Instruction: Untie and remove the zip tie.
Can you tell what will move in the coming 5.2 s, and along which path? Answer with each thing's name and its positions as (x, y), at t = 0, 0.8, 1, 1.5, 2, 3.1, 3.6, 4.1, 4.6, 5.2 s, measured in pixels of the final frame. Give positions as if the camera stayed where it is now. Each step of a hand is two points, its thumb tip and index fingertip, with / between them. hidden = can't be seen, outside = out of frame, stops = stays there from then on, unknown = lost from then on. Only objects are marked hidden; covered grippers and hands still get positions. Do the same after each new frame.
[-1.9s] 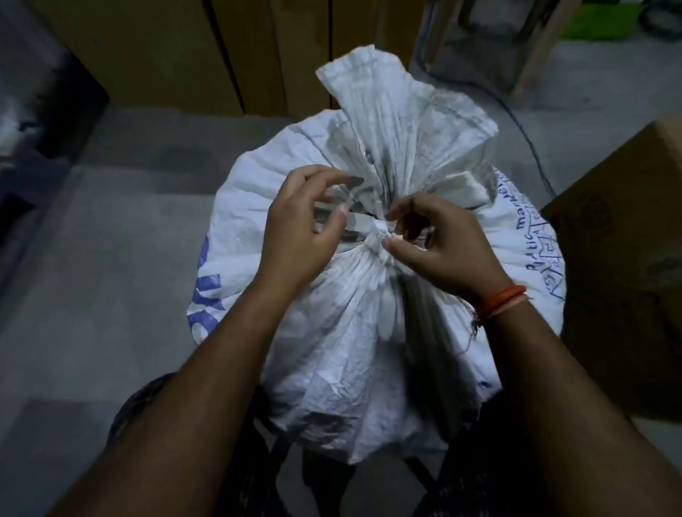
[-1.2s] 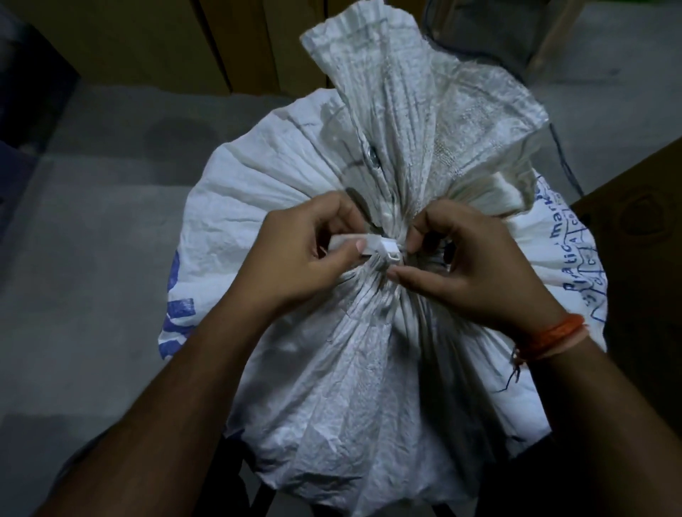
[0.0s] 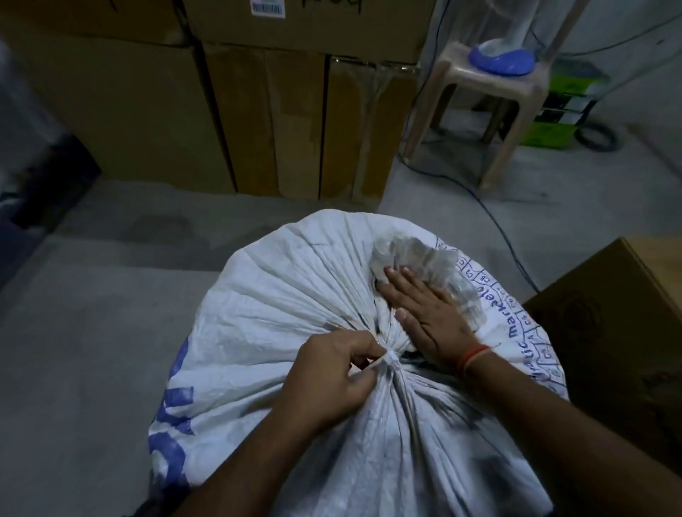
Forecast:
white zip tie: (389, 358) (400, 369) (399, 364) (395, 361) (398, 359) (397, 354) (397, 352) stops
left hand: (378, 365)/(386, 358) (388, 388)/(399, 372) (386, 388)/(399, 369) (382, 381)/(393, 364) (384, 381)/(394, 362) (384, 350)/(385, 347) (383, 348)/(381, 347) (386, 345)/(385, 344) (382, 344)/(384, 344) (376, 346)/(380, 346)
right hand: (399, 308)/(381, 280) (402, 298)/(388, 264) (430, 304)/(419, 275) (396, 362)/(408, 364) (392, 361)/(407, 358) (396, 361)/(407, 354) (393, 363)/(406, 353) (394, 356)/(409, 350) (393, 353)/(408, 350) (394, 359)/(403, 352)

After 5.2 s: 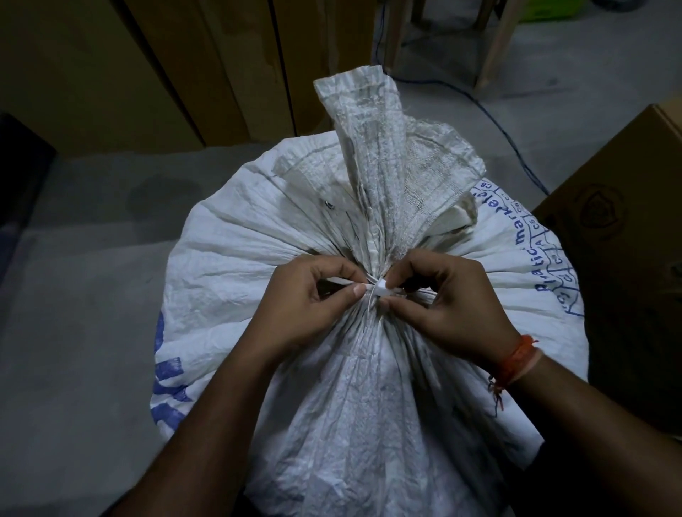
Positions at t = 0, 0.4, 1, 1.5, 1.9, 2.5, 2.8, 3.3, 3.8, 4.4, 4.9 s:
right hand: (382, 298)/(392, 289) (378, 298)/(390, 287) (376, 292)/(391, 287) stops

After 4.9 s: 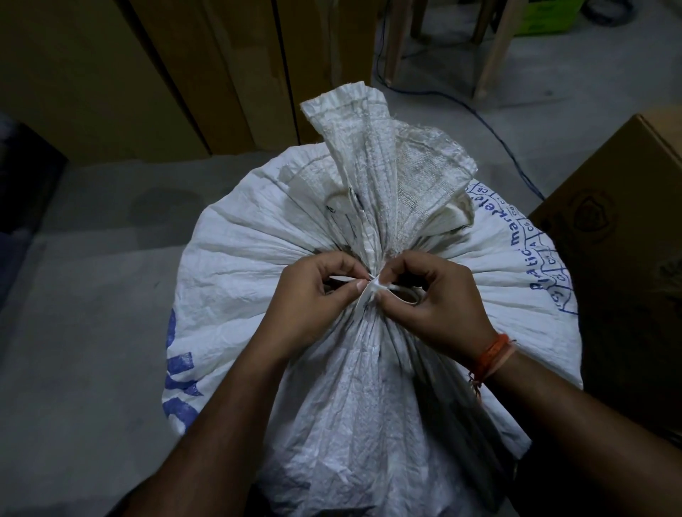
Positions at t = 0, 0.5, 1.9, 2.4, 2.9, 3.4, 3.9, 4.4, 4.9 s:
right hand: (374, 288)/(386, 285) (377, 297)/(385, 288) (374, 293)/(386, 288) (376, 294)/(386, 288) (375, 293)/(385, 288) (374, 290)/(384, 286) (380, 287)/(407, 275) (384, 293)/(397, 284) (389, 294)/(396, 294)

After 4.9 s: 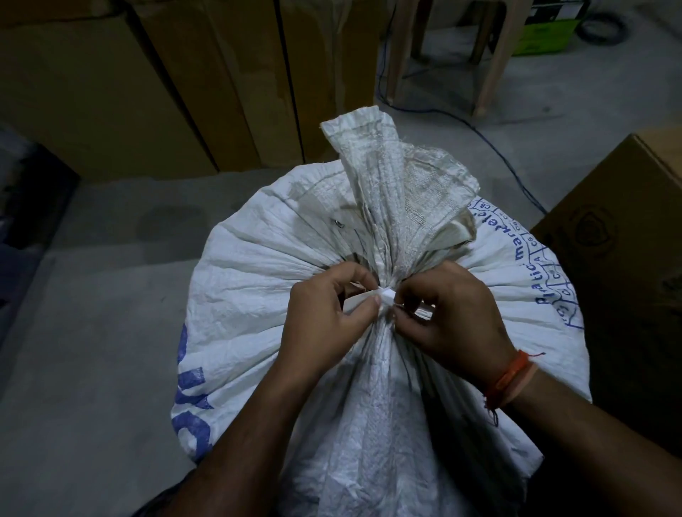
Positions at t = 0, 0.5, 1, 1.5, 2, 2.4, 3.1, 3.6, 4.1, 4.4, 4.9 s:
left hand: (377, 299)/(373, 293) (374, 302)/(366, 300) (372, 312)/(359, 315) (378, 312)/(370, 304) (380, 317)/(370, 310) stops
right hand: (395, 310)/(402, 309) (410, 305)/(443, 308) (407, 326)/(416, 323) (400, 319)/(406, 317) (395, 318)/(406, 321) (391, 318)/(400, 321) (398, 317)/(407, 318) (393, 318)/(400, 318) (394, 314)/(404, 314) (396, 314)/(402, 313) (390, 314)/(396, 313)

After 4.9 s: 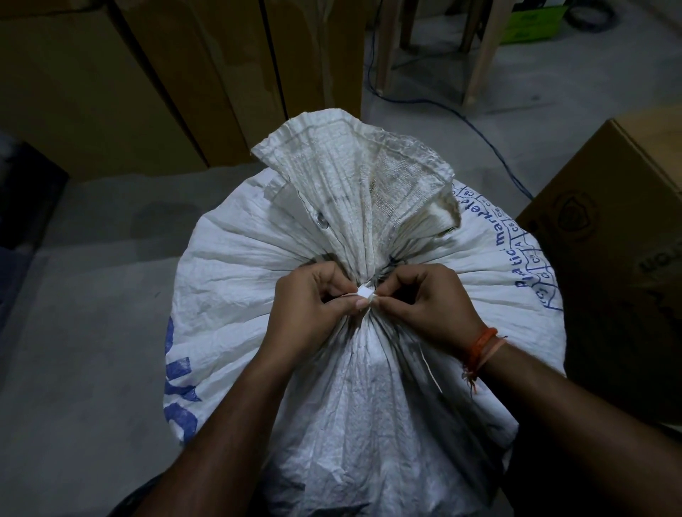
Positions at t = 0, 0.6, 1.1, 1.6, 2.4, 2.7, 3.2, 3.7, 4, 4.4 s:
left hand: (365, 304)/(352, 299) (363, 302)/(350, 297) (365, 303)/(354, 297) (367, 302)/(353, 296) (365, 302)/(352, 297) (365, 303)/(353, 298) (366, 302)/(353, 298) (362, 307)/(345, 300) (360, 313)/(343, 307) (359, 318)/(349, 312)
right hand: (374, 301)/(380, 300) (382, 301)/(388, 300) (377, 303)/(384, 302) (376, 301)/(384, 299) (382, 303)/(388, 301) (380, 303)/(384, 302) (376, 302)/(384, 300) (380, 309)/(386, 309) (381, 310)/(392, 316) (376, 317)/(388, 318)

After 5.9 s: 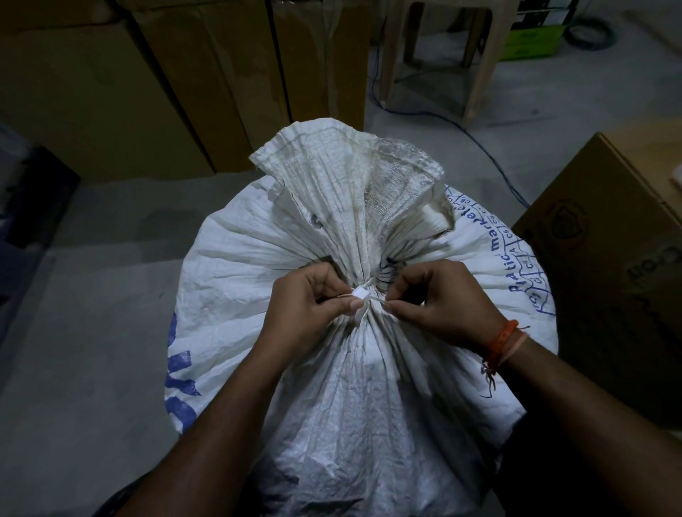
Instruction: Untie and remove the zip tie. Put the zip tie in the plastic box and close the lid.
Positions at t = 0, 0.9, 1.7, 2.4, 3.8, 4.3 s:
white zip tie: (362, 293) (364, 289) (355, 299) (453, 317) outside outside
left hand: (358, 304)/(344, 299) (360, 299)/(347, 294) (336, 293)/(334, 297) (409, 343)/(425, 330) outside outside
right hand: (386, 305)/(393, 304) (397, 303)/(401, 300) (367, 291)/(379, 299) (485, 363)/(490, 373) outside outside

